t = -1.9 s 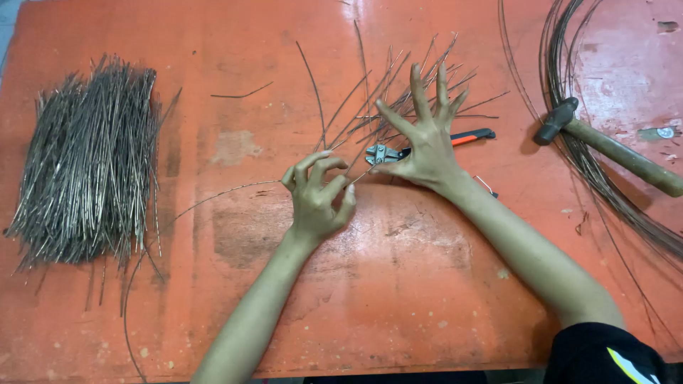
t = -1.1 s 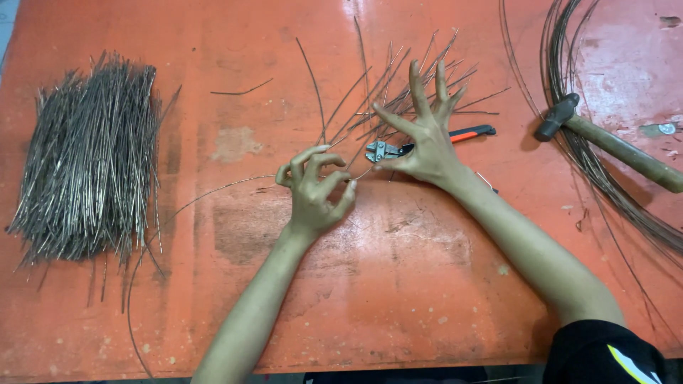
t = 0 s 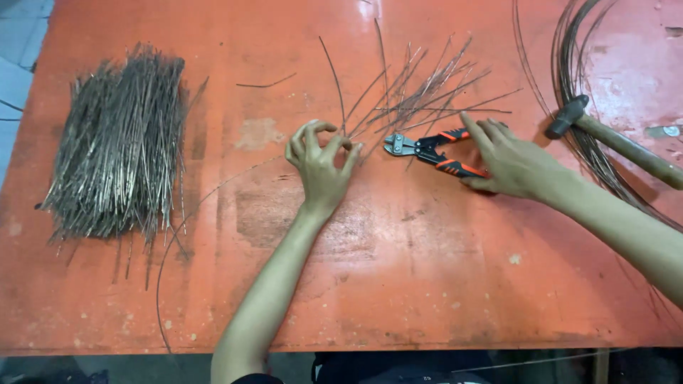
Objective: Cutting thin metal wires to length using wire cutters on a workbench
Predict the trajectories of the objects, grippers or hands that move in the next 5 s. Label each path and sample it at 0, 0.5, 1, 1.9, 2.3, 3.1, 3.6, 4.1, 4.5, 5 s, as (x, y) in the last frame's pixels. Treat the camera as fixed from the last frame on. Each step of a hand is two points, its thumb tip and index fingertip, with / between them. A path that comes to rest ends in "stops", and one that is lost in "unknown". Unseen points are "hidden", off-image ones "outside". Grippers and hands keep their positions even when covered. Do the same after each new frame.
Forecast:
orange and black wire cutters: (440, 151) (455, 132) (438, 159) (421, 169) (419, 175) (436, 146) stops
long thin wire: (213, 190) (209, 197) (212, 195) (214, 194) (214, 195) (207, 200) (211, 203) (223, 202) (245, 188) (250, 207)
left hand: (361, 144)/(346, 150) (339, 137)/(339, 140) (347, 137)/(346, 138) (351, 137)/(349, 140) (350, 137)/(348, 140) (349, 139)/(349, 140) (368, 147)/(367, 145) (364, 147)/(359, 141) (328, 138)/(327, 135) (358, 155)/(356, 147)
right hand: (463, 181)/(464, 114) (491, 163)/(492, 161) (450, 190)/(447, 190) (427, 198)/(424, 206) (421, 201)/(424, 202) (435, 175)/(455, 132) (408, 159)/(410, 130) (400, 139)/(415, 140) (462, 95)/(474, 109) (388, 146)/(389, 134)

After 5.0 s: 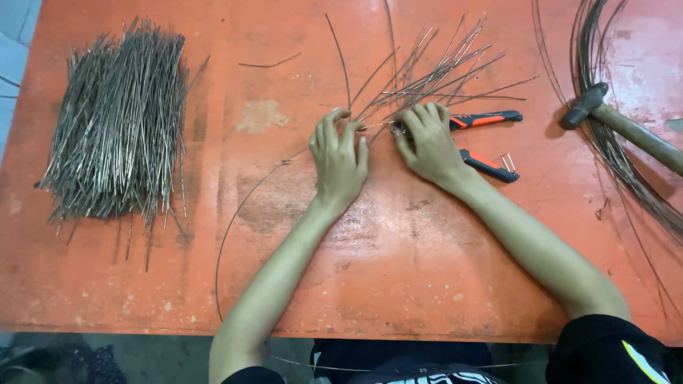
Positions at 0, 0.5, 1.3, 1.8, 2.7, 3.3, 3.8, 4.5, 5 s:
long thin wire: (252, 192) (257, 194) (265, 192) (263, 190) (269, 182) (268, 187) (265, 189) (240, 216) (234, 221)
left hand: (364, 141)/(362, 132) (337, 147)/(334, 146) (353, 145)/(347, 147) (347, 144)/(344, 142) (347, 153)/(341, 134) (343, 150)/(347, 144) (346, 134)/(342, 141) (341, 129)/(336, 132) (333, 122)/(326, 130)
right hand: (395, 132)/(397, 119) (406, 98)/(417, 109) (400, 110)/(415, 119) (400, 107)/(412, 103) (383, 109)/(424, 52) (373, 127)/(411, 58) (375, 125)/(412, 59) (469, 173)/(456, 102) (460, 154)/(466, 159)

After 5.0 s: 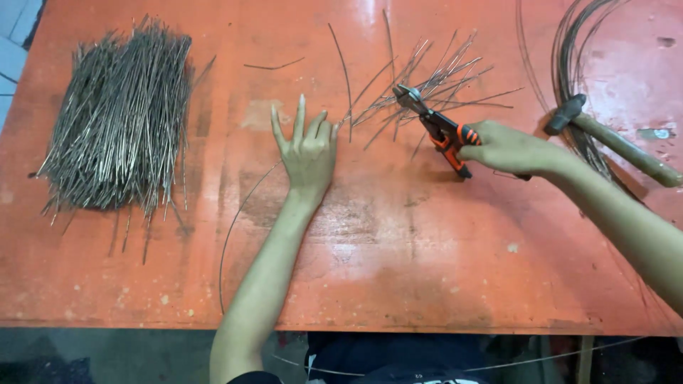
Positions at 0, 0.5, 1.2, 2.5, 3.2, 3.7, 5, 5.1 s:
orange and black wire cutters: (446, 130) (413, 151) (397, 161) (423, 141) stops
long thin wire: (237, 213) (235, 218) (239, 221) (246, 232) (241, 245) (230, 224) (290, 204) (288, 204)
left hand: (336, 119)/(329, 127) (331, 119)/(324, 119) (341, 120)/(338, 121) (363, 144)/(369, 137) (349, 141)/(343, 143) (364, 129)/(356, 139) (347, 152)/(348, 145) (345, 153)/(349, 146)
right hand: (456, 152)/(461, 157) (417, 180)/(419, 186) (395, 187)/(396, 193) (414, 164)/(438, 124) (389, 143)/(406, 148) (405, 129)/(417, 133) (399, 123)/(421, 124) (400, 122)/(418, 123)

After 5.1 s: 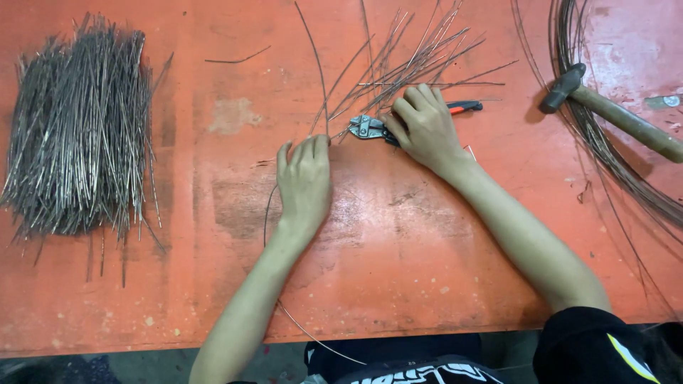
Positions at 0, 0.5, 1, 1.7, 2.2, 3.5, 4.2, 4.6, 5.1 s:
long thin wire: (267, 213) (266, 215) (272, 222) (275, 258) (274, 265) (281, 264) (281, 275) (282, 260) (282, 251)
left hand: (323, 153)/(326, 144) (328, 154)/(332, 142) (340, 156)/(332, 155) (296, 159)/(321, 149) (321, 159)/(338, 157) (333, 157)/(328, 159) (363, 178)/(357, 176) (325, 148)/(324, 148) (333, 152)/(333, 152)
right hand: (379, 114)/(400, 114) (378, 129)/(397, 123) (378, 124)/(412, 131) (380, 117)/(404, 110) (393, 107)/(416, 123) (375, 125)/(388, 68) (379, 148)/(401, 144) (367, 127)/(381, 69) (367, 112)/(414, 33)

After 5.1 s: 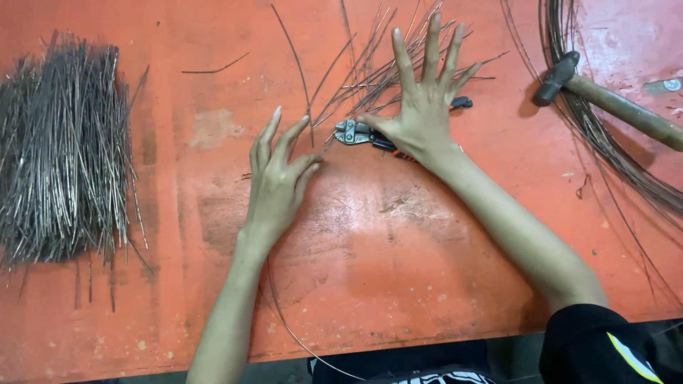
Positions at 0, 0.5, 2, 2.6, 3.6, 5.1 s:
orange and black wire cutters: (391, 134) (391, 134) (401, 134) (409, 132) (384, 166) (395, 128)
long thin wire: (269, 269) (267, 275) (271, 290) (277, 296) (284, 305) (287, 293)
left hand: (317, 162)/(318, 162) (308, 153)/(315, 157) (307, 153)/(312, 150) (304, 153)/(306, 148) (292, 150)/(301, 152) (297, 155)/(300, 143)
right hand: (350, 118)/(395, 33) (358, 117)/(390, 38) (446, 176)/(429, 104) (446, 159)/(444, 148) (405, 189)/(407, 199) (391, 154)/(422, 118)

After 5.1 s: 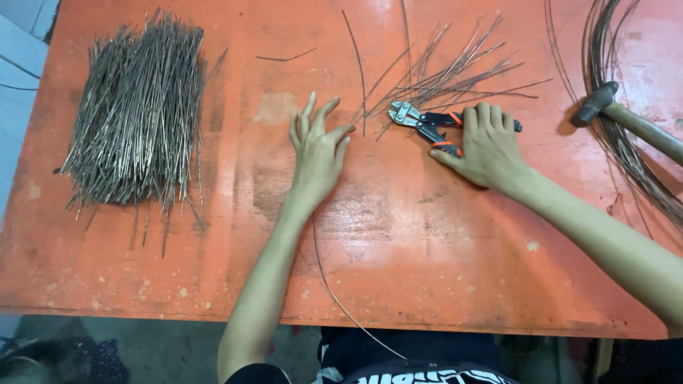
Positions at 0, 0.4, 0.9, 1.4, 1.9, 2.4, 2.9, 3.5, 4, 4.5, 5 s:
orange and black wire cutters: (443, 128) (447, 132) (447, 132) (447, 132) (447, 132) (447, 132) (447, 132) (447, 132) (447, 132) (443, 135) (458, 178)
long thin wire: (321, 267) (338, 265) (411, 235) (427, 224) (448, 245) (459, 259) (456, 258) (452, 254) (438, 246) (442, 252) (442, 245)
left hand: (349, 141)/(354, 130) (352, 132)/(362, 111) (390, 114)/(392, 110) (367, 139)/(365, 128) (364, 135)/(344, 121) (380, 170)/(391, 106) (384, 179)/(415, 103) (377, 173)/(406, 98) (382, 174)/(363, 125) (379, 172)/(364, 119) (374, 168)/(354, 120)
right hand: (433, 153)/(466, 124) (385, 169)/(389, 156) (391, 190)/(388, 170) (396, 181)/(388, 164) (392, 179)/(385, 159) (389, 191)/(385, 172) (388, 194)/(385, 177) (388, 194)/(386, 180) (399, 184)/(401, 160) (478, 158)/(478, 130) (512, 174)/(466, 170)

